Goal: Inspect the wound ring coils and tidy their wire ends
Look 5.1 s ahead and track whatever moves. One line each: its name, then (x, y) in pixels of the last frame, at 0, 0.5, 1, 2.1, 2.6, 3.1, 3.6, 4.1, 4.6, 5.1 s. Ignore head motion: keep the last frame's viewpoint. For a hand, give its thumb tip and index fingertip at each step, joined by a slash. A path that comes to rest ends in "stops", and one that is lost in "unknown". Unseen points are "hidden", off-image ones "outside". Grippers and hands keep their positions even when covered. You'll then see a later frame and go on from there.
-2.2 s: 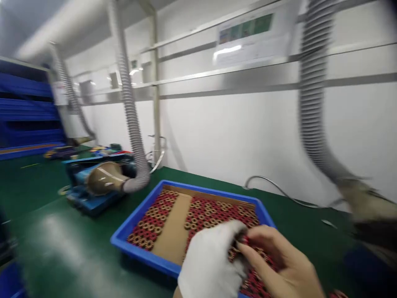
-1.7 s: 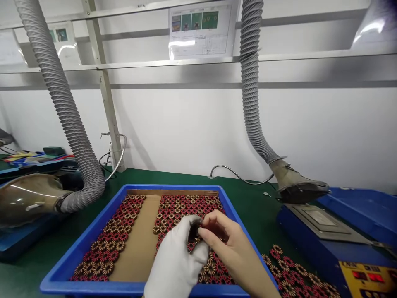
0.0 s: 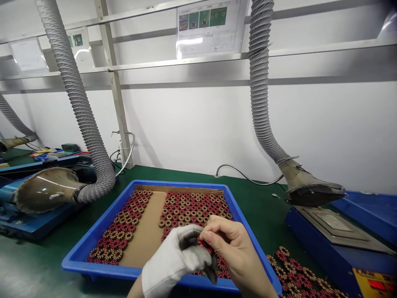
red wire-wound ring coil: (202, 243) (197, 241) (201, 234) (202, 234) (194, 232) (175, 225) (196, 229) (202, 249) (198, 242) (199, 236)
left hand: (214, 260)/(214, 250) (215, 262)/(201, 242) (201, 228)/(202, 230) (198, 229)/(201, 231) (198, 232)/(204, 224) (179, 233)/(184, 221) (209, 237)/(204, 226) (216, 274)/(207, 250) (216, 263)/(205, 241) (212, 247)/(205, 232)
right hand: (201, 232)/(200, 248) (201, 238)/(197, 248) (203, 230)/(202, 245) (202, 222)/(206, 239) (203, 227)/(203, 240) unknown

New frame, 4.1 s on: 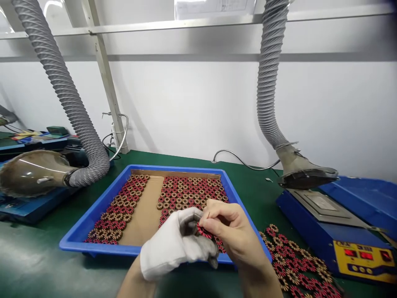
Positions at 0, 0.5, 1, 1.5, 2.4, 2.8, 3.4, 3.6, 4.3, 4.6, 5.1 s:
red wire-wound ring coil: (204, 231) (199, 224) (200, 218) (199, 219) (200, 218) (202, 220) (196, 215) (193, 213) (206, 228) (198, 219) (201, 217)
left hand: (219, 255)/(209, 232) (217, 243)/(206, 223) (215, 230)/(206, 214) (197, 217)/(205, 211) (199, 213)/(202, 214) (199, 213)/(201, 216) (197, 215)/(204, 203) (196, 216)/(200, 204) (221, 245)/(207, 224) (215, 227)/(200, 215) (198, 210)/(201, 212)
right hand: (202, 220)/(203, 230) (204, 219)/(204, 231) (205, 213)/(207, 229) (204, 213)/(207, 230) (202, 207)/(204, 223) (203, 207)/(203, 222) (204, 209)/(199, 218) (206, 213)/(206, 229) (223, 201)/(220, 216) (204, 216)/(199, 223) (205, 211)/(205, 222)

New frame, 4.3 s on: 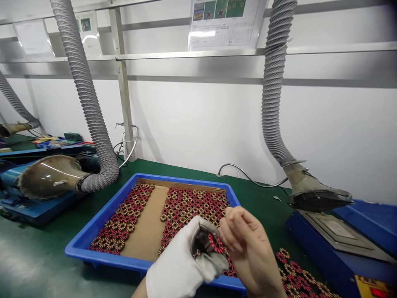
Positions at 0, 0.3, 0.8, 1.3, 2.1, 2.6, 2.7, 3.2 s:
red wire-wound ring coil: (214, 243) (206, 234) (209, 231) (212, 233) (210, 230) (206, 234) (211, 239) (217, 243)
left hand: (229, 262)/(215, 239) (222, 243)/(208, 229) (207, 224)/(209, 226) (208, 226)/(211, 229) (208, 229)/(214, 220) (211, 235)/(214, 235) (218, 240)/(217, 241) (224, 243)/(223, 244)
right hand: (232, 216)/(228, 231) (212, 231)/(207, 237) (214, 225)/(213, 237) (215, 227)/(214, 239) (215, 224)/(212, 234) (222, 236)/(220, 244) (224, 235)/(211, 229) (220, 239)/(217, 244)

